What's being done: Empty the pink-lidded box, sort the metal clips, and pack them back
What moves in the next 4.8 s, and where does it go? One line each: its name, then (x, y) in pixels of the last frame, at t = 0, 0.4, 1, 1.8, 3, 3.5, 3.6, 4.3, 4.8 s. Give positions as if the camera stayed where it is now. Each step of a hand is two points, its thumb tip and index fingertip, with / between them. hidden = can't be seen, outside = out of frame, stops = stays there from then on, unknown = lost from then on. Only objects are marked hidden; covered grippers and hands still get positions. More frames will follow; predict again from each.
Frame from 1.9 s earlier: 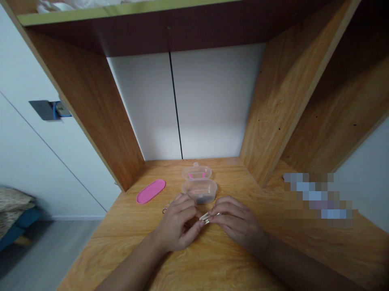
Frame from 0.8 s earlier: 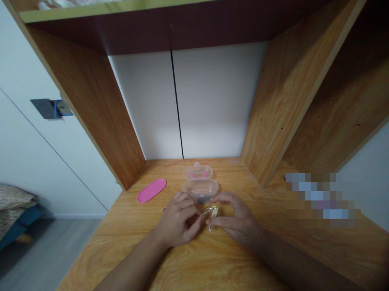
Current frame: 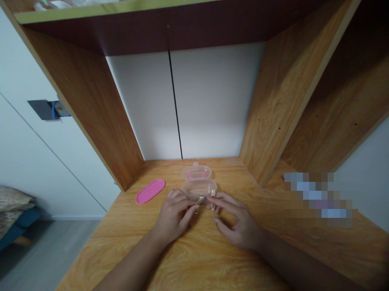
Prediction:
slim pale hair clip: (199, 201) (197, 196) (196, 194) (191, 186) hidden hidden hidden hidden hidden
slim pale hair clip: (213, 200) (216, 198) (215, 192) (211, 188) hidden hidden hidden hidden hidden
left hand: (197, 206)/(200, 207) (198, 205)/(198, 211) (197, 203)/(198, 210) (189, 195)/(190, 201) (184, 194)/(188, 195) (185, 195)/(189, 196) (189, 197)/(188, 197) stops
right hand: (215, 215)/(206, 200) (215, 204)/(215, 206) (215, 201)/(216, 198) (215, 199)/(212, 195) (218, 199)/(212, 187) (219, 201)/(212, 184) (219, 201)/(212, 184) (219, 198)/(218, 181) (219, 199)/(217, 181)

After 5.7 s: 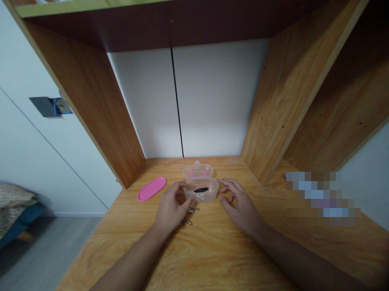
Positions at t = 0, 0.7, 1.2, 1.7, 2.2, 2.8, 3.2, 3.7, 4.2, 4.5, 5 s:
gold looped metal clip: (187, 221) (185, 222) (199, 222) (201, 223) (206, 237) (195, 202) (199, 203) (200, 206) (201, 206) (204, 209) (205, 213)
gold looped metal clip: (193, 210) (190, 211) (202, 211) (206, 213) (210, 222) (214, 200) (214, 203) (210, 205) (210, 207) (208, 209) (209, 210)
left hand: (192, 197)/(189, 187) (179, 186)/(180, 184) (182, 192)/(182, 199) (200, 229)/(198, 224) (205, 240)/(197, 239) (202, 212)/(191, 213) (205, 211)/(194, 212) (206, 214)/(198, 215) (206, 216)/(200, 216) (209, 221)/(201, 221) (210, 226)/(203, 218)
right hand: (223, 197)/(216, 182) (206, 278)/(186, 226) (207, 235)/(203, 228) (211, 218)/(213, 216) (216, 226)/(205, 221) (212, 206)/(216, 206) (213, 206)/(214, 208) (212, 210)/(212, 209) (210, 211)/(208, 201) (208, 213)/(206, 204) (208, 213)/(209, 212)

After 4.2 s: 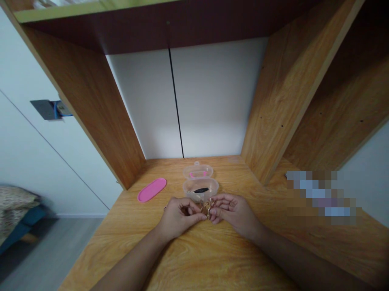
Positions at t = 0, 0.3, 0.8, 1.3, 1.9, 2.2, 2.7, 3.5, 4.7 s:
pink oval tray lid: (153, 190) (153, 190) (153, 190) (153, 190) (153, 190) (153, 190) (153, 190) (154, 187) (206, 181)
gold looped metal clip: (201, 207) (203, 209) (205, 213) (205, 207) (210, 191) (212, 186) (205, 194) (205, 194) hidden
gold looped metal clip: (210, 207) (208, 210) (208, 211) (208, 204) (214, 190) (215, 185) (208, 192) (208, 192) hidden
left hand: (206, 216)/(200, 216) (209, 221)/(201, 221) (210, 226)/(203, 219) (205, 213)/(206, 205) (191, 202)/(194, 193) (182, 191)/(185, 188) (175, 189)/(179, 189) (162, 187)/(158, 178) (189, 195)/(192, 179)
right hand: (210, 211)/(208, 202) (208, 214)/(206, 205) (207, 213)/(209, 213) (209, 210)/(209, 210) (217, 195)/(218, 200) (216, 189)/(215, 190) (223, 186)/(218, 182) (225, 187)/(219, 184) (221, 189)/(216, 184)

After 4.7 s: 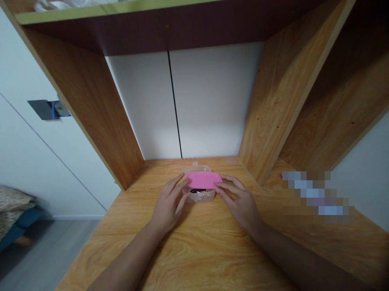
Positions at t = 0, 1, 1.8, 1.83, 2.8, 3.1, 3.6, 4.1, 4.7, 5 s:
pink oval tray lid: (204, 180) (200, 185) (200, 186) (200, 186) (199, 186) (202, 189) stops
left hand: (187, 195)/(190, 179) (186, 193)/(189, 182) (188, 196)/(188, 182) (189, 196)/(188, 182) (189, 197)/(189, 183) (191, 199)/(191, 183) (191, 200)/(194, 186) (168, 191)/(170, 193) (180, 199)/(184, 198) (177, 196)/(181, 194)
right hand: (218, 189)/(214, 184) (215, 191)/(210, 185) (215, 192)/(209, 188) (215, 193)/(209, 188) (216, 196)/(208, 184) (213, 201)/(208, 182) (214, 200)/(208, 183) (216, 198)/(210, 180) (218, 196)/(212, 181) (219, 195)/(212, 183)

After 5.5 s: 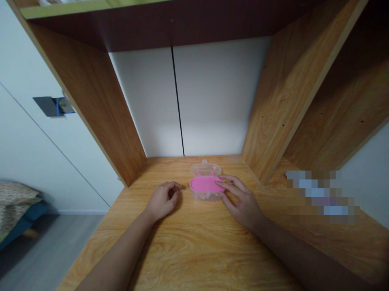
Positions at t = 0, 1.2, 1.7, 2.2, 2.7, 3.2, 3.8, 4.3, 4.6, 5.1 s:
small pale elastic band: hidden hidden hidden hidden (163, 185) (157, 180) (179, 192) (206, 207) stops
small pale elastic band: hidden hidden hidden hidden (164, 186) (158, 181) (180, 193) (206, 207) stops
left hand: (177, 193)/(182, 190) (168, 189)/(175, 188) (172, 201)/(175, 198) (168, 203)/(169, 202) (167, 189)/(165, 192) (161, 181)/(159, 181) (168, 183)/(170, 178) (205, 205)/(201, 209) stops
right hand: (223, 193)/(215, 182) (219, 193)/(212, 183) (220, 193)/(214, 178) (223, 192)/(215, 179) (224, 191)/(216, 181) (223, 201)/(211, 197) (221, 211)/(210, 214) (210, 214)/(205, 204) (211, 212)/(208, 201) (209, 210)/(206, 207)

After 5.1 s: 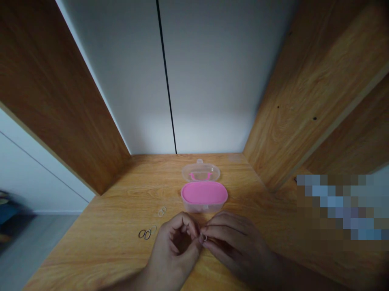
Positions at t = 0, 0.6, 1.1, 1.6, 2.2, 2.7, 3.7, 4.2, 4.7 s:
small pale elastic band: (204, 238) (205, 235) (207, 231) (204, 232) (204, 235) (207, 236) (199, 222) (197, 220) (197, 218)
small pale elastic band: (205, 238) (206, 237) (209, 231) (205, 233) hidden hidden hidden outside (192, 263)
left hand: (204, 235)/(195, 242) (207, 236)/(199, 240) (207, 232)/(207, 234) (206, 234)/(209, 234) (204, 232)/(210, 240) (208, 235)/(211, 234) (200, 224)/(200, 226) (198, 220)/(198, 222) (197, 220)/(198, 218)
right hand: (206, 242)/(202, 239) (209, 239)/(204, 233) (212, 233)/(207, 230) (211, 236)/(205, 231) (221, 232)/(225, 243) (226, 239)/(219, 242) outside outside outside

